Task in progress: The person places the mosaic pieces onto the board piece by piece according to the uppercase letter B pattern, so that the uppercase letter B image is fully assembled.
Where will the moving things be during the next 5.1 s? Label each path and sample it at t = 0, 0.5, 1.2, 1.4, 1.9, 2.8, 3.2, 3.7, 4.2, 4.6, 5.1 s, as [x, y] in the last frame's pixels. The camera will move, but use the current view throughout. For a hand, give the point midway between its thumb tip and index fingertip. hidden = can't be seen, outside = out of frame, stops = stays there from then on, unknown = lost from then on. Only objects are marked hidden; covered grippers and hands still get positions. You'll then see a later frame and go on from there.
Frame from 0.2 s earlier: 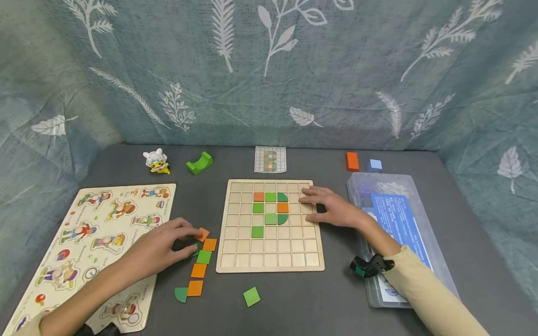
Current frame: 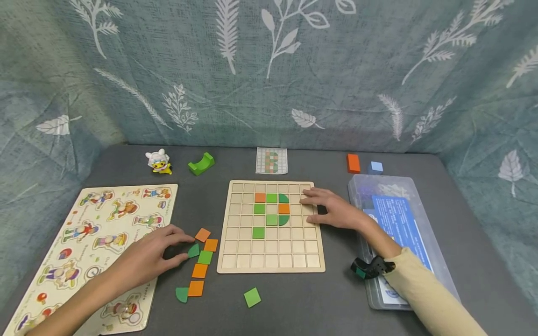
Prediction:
orange square tile: [203, 235] [203, 236] [205, 236] [212, 225] [256, 222] stops
left hand: [185, 247] [193, 237] [198, 235] [206, 227] [247, 223] [253, 222] [251, 222] [248, 227] [206, 239] [201, 247] [202, 243]

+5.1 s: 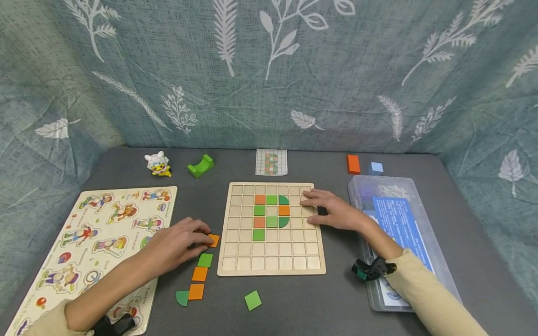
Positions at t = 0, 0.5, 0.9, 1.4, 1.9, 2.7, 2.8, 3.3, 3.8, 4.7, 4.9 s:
orange square tile: [214, 241] [214, 241] [236, 223] [280, 224] [276, 235] [273, 235] stops
left hand: [202, 245] [202, 243] [228, 226] [270, 227] [265, 236] [260, 238] [260, 239] [262, 238] [221, 241] [190, 255] [193, 255]

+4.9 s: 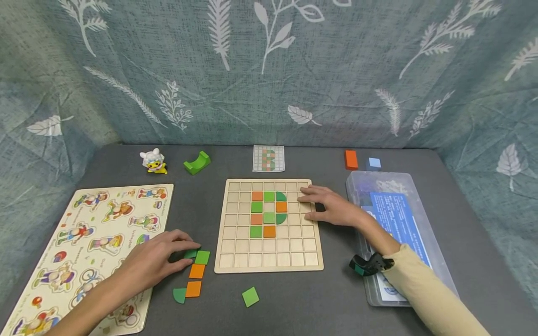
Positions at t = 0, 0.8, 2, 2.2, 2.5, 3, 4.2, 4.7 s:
dark green quarter-circle tile: [191, 254] [193, 251] [275, 226] [275, 227] [279, 227] [282, 229] stops
left hand: [190, 253] [193, 248] [271, 227] [273, 228] stops

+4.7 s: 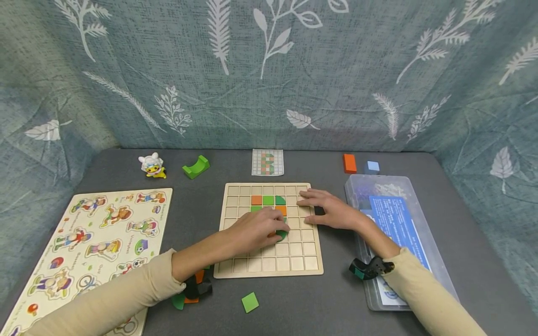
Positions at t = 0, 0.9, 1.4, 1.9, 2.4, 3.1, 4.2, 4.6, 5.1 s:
dark green quarter-circle tile: [179, 301] [179, 301] [179, 301] [179, 301] [179, 301] [179, 300] [278, 261] stops
left hand: [274, 234] [273, 235] [272, 237] [243, 236] [179, 276] [182, 295] [275, 263] stops

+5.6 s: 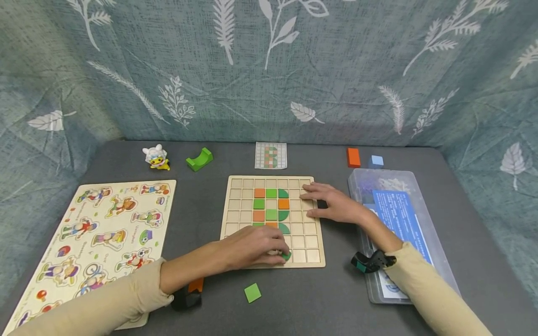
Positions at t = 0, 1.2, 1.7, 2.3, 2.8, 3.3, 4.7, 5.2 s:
orange square tile: [196, 285] [196, 285] [196, 285] [196, 285] [196, 287] [238, 258] [258, 242] [258, 242]
left hand: [275, 257] [233, 255] [197, 269] [190, 287] [188, 290] [229, 259] [248, 243] [205, 251]

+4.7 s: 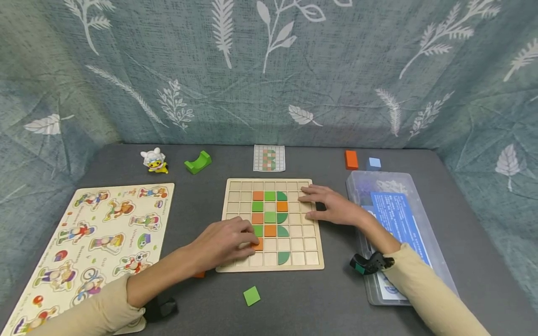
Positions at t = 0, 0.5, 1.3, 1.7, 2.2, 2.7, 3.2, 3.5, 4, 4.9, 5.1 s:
orange square tile: [199, 274] [199, 274] [199, 274] [199, 271] [199, 272] [227, 272] [267, 256] stops
left hand: [246, 246] [203, 254] [190, 273] [188, 278] [188, 278] [216, 272] [254, 257] [257, 258] [258, 263] [243, 299] [244, 299]

